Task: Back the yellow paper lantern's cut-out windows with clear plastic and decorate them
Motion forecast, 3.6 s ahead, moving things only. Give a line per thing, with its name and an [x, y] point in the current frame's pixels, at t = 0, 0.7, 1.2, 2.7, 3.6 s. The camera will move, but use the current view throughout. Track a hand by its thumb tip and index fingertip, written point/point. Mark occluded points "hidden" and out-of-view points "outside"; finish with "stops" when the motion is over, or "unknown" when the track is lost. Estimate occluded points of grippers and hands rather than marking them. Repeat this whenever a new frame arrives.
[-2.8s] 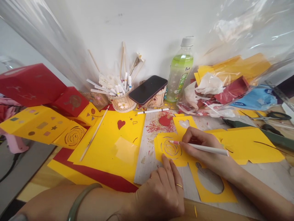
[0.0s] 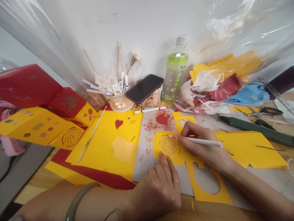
white marker with pink tip: [196, 141] [198, 141] [203, 151] [207, 155] outside
left hand: [172, 170]/[170, 159] [173, 171]/[171, 159] [172, 170]/[170, 159] [172, 173]/[166, 169] [158, 120]/[164, 121]
right hand: [176, 136]/[186, 141] [178, 136]/[187, 141] [178, 147]/[191, 151] [185, 157]/[196, 158] [250, 127]/[238, 136]

